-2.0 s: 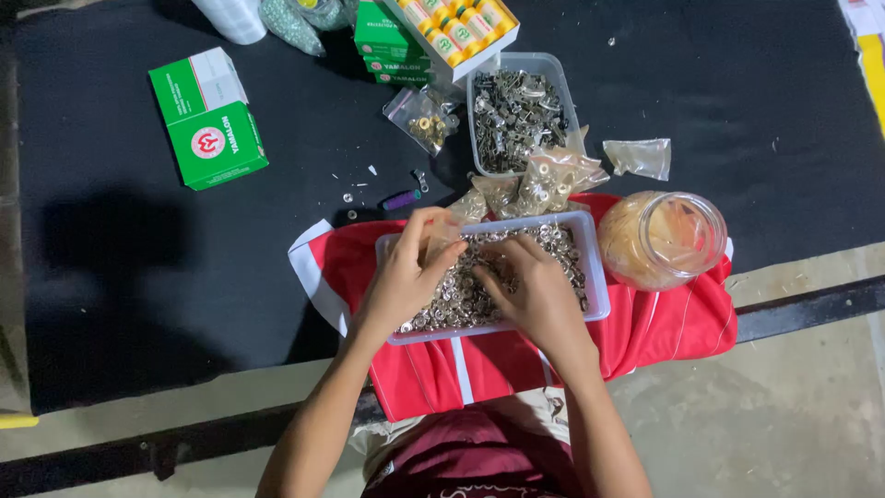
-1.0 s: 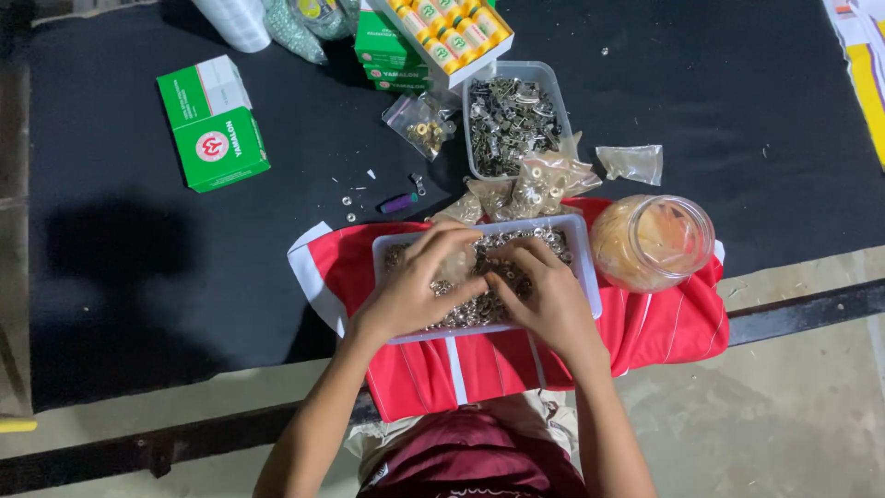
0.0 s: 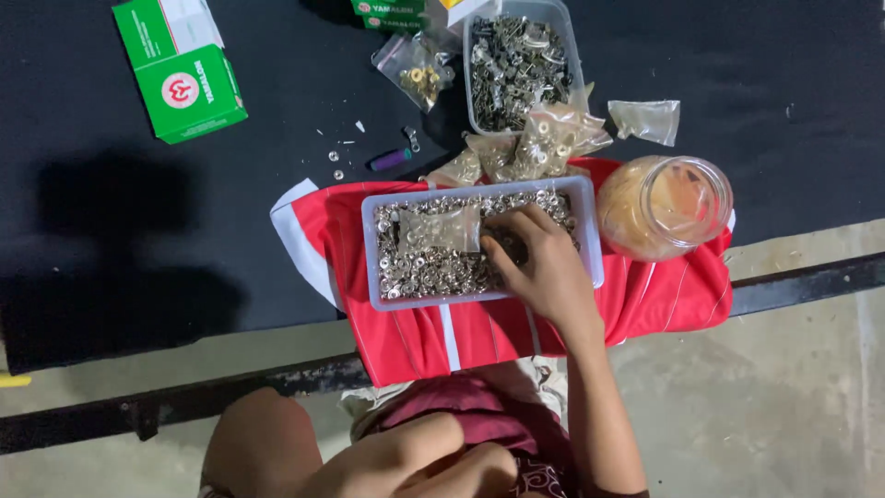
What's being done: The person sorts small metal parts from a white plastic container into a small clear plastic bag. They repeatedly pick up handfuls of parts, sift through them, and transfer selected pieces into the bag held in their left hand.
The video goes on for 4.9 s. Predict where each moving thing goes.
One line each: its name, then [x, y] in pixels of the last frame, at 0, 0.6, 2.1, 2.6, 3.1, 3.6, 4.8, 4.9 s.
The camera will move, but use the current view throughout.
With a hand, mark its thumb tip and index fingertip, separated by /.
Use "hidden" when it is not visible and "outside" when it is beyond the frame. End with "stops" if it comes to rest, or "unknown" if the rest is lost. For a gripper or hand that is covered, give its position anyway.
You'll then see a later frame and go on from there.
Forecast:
small clear plastic bag of metal parts: [440, 230] [440, 230] [505, 175] [473, 208] [474, 216] [449, 179] [429, 179] [426, 175]
left hand: outside [446, 266]/[451, 200] [518, 194]/[516, 165] [483, 228]/[478, 190] [501, 246]/[492, 193] [454, 182]/[464, 179] [439, 181]/[449, 171] [427, 177]/[438, 170]
right hand: [485, 240]/[488, 226] [498, 241]/[494, 218] [498, 243]/[496, 215] [515, 228]/[512, 211] [519, 225]/[517, 210] [502, 226]/[497, 201] [481, 234]/[487, 205] [467, 235]/[475, 205]

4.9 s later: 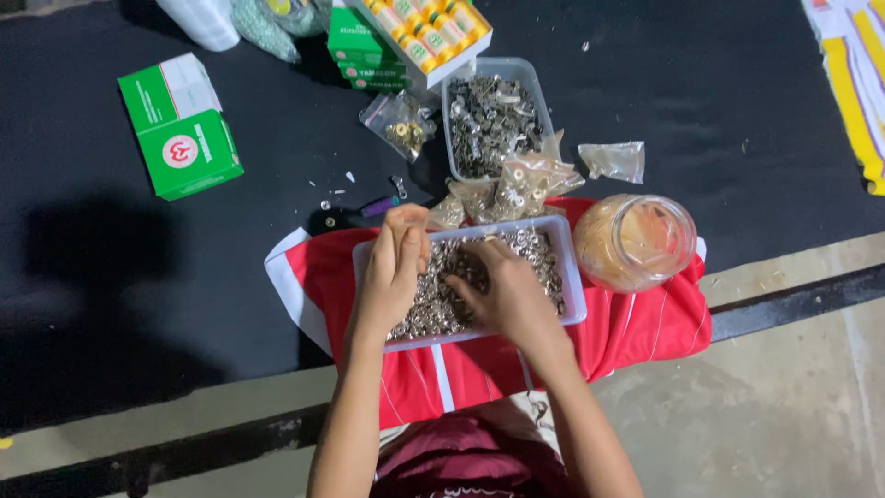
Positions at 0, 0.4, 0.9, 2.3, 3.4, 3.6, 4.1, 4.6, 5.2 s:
small clear plastic bag of metal parts: [409, 230] [419, 237] [424, 240] [424, 246] [397, 232] [404, 232] [406, 236] [359, 237] [398, 244]
left hand: [412, 228]/[422, 221] [425, 231]/[436, 233] [433, 233]/[435, 235] [458, 260]/[433, 217] [387, 227]/[400, 218] [392, 226]/[405, 220] [394, 227]/[408, 214] [332, 232]/[361, 199] [380, 235]/[409, 215]
right hand: [453, 279]/[459, 250] [468, 267]/[464, 252] [456, 271]/[455, 246] [455, 279]/[452, 263] [463, 277]/[462, 273] [445, 325]/[448, 326] [468, 269]/[461, 264] [396, 333]/[403, 326] [485, 316]/[482, 305]

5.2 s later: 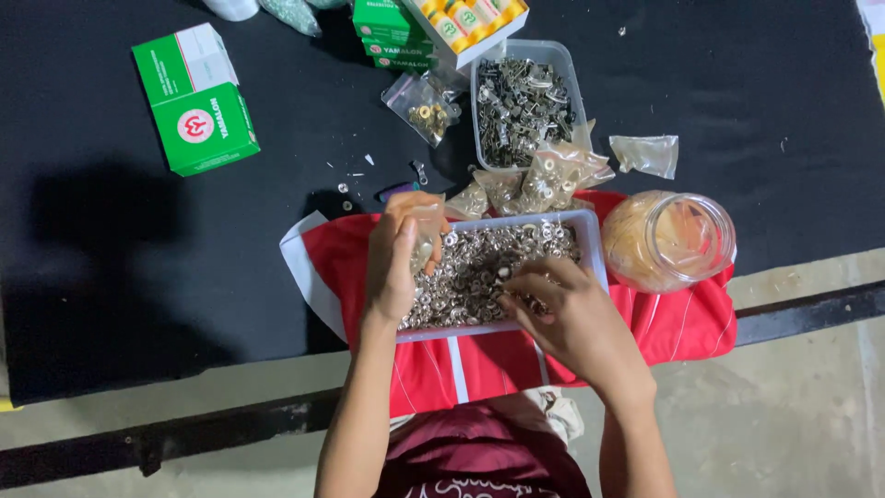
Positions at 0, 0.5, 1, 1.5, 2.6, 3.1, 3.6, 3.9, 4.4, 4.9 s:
small clear plastic bag of metal parts: [425, 232] [439, 235] [445, 235] [450, 236] [444, 234] [441, 233] [456, 247] stops
left hand: [408, 222]/[436, 202] [443, 228]/[452, 206] [430, 218]/[456, 219] [433, 213]/[452, 219] [427, 211]/[451, 212] [420, 210]/[449, 213] [480, 260]/[485, 231] [479, 257]/[483, 228] stops
right hand: [510, 311]/[508, 299] [450, 302]/[459, 285] [533, 274]/[514, 257] [500, 262]/[484, 246] [479, 275]/[474, 255] [460, 265]/[469, 250] [494, 264]/[485, 253] [493, 269]/[484, 253] [492, 263]/[482, 250] [507, 250]/[485, 235]

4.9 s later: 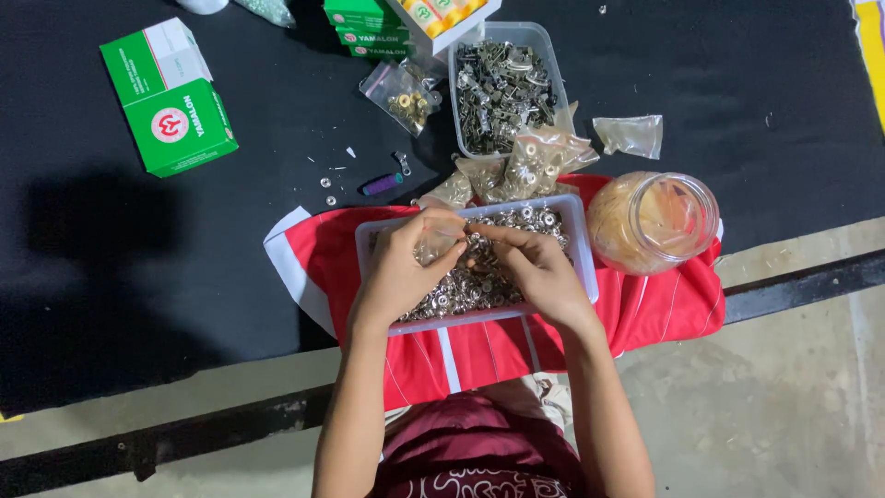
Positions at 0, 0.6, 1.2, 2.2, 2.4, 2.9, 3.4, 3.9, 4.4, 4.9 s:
small clear plastic bag of metal parts: [438, 239] [439, 240] [434, 236] [450, 258] [447, 255] [434, 244] [429, 237] [420, 233] [421, 231] [436, 243]
left hand: [461, 245]/[464, 222] [456, 248]/[463, 222] [458, 244]/[459, 220] [477, 266]/[488, 240] [470, 266]/[479, 242] [460, 244]/[464, 230] [450, 234]/[456, 224] [448, 232]/[449, 224] [449, 224]/[446, 219] [461, 243]/[470, 229]
right hand: [490, 241]/[468, 227] [485, 260]/[471, 237] [489, 253]/[474, 224] [489, 254]/[473, 216] [486, 256]/[470, 214] [490, 260]/[473, 229] [487, 249]/[485, 233] [480, 306]/[480, 296] [469, 310]/[473, 291] [474, 265]/[485, 250]

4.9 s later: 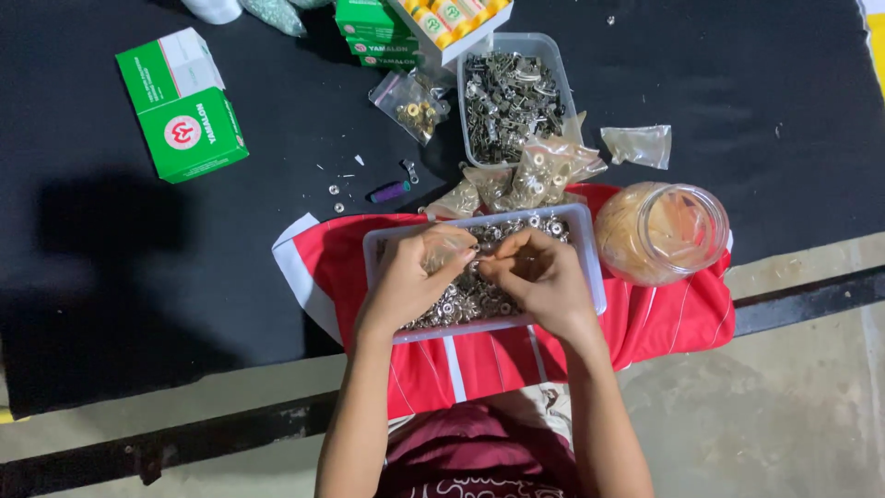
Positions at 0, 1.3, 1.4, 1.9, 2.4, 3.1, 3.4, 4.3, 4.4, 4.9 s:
small clear plastic bag of metal parts: [444, 252] [453, 262] [452, 261] [447, 253] [450, 265] [468, 269] [464, 271] [427, 241] [427, 239] [443, 244]
left hand: [469, 252]/[478, 238] [478, 265]/[484, 249] [478, 260]/[485, 249] [468, 264]/[477, 255] [480, 271]/[492, 263] [494, 287]/[498, 246] [501, 304]/[499, 248] [405, 233]/[443, 206] [407, 229]/[441, 202] [473, 246]/[463, 203]
right hand: [481, 274]/[493, 258] [486, 272]/[506, 247] [493, 264]/[510, 245] [490, 258]/[490, 240] [491, 252]/[490, 245] [511, 256]/[518, 246] [487, 269]/[487, 264] [486, 270]/[488, 245] [475, 275]/[479, 244] [470, 274]/[473, 245]

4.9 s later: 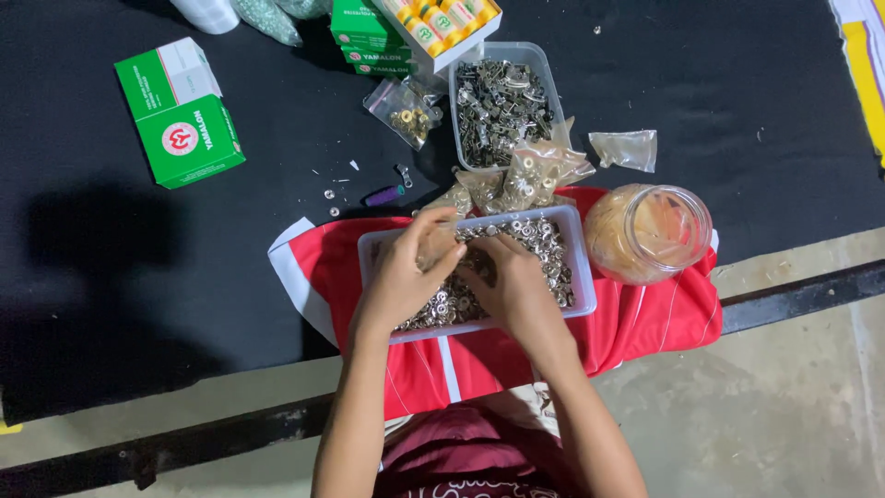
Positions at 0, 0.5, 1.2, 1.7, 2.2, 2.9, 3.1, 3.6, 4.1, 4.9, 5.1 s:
small clear plastic bag of metal parts: [436, 245] [445, 255] [444, 261] [445, 264] [446, 266] [446, 264] [446, 268] [442, 279] [458, 264] [443, 232] [426, 232]
left hand: [465, 246]/[456, 205] [470, 261]/[473, 229] [466, 270]/[473, 244] [473, 268]/[474, 257] [471, 267]/[471, 258] [471, 262]/[477, 258] [473, 273]/[473, 259] [438, 290]/[471, 247] [471, 278]/[475, 250] [455, 240]/[458, 247] [437, 229]/[443, 226]
right hand: [463, 275]/[465, 246] [483, 259]/[473, 245] [478, 270]/[474, 254] [480, 268]/[475, 258] [482, 266]/[477, 255] [481, 265]/[481, 255] [489, 264]/[492, 254] [451, 293]/[452, 287] [481, 269]/[486, 263] [453, 288]/[467, 248] [431, 297]/[465, 248]

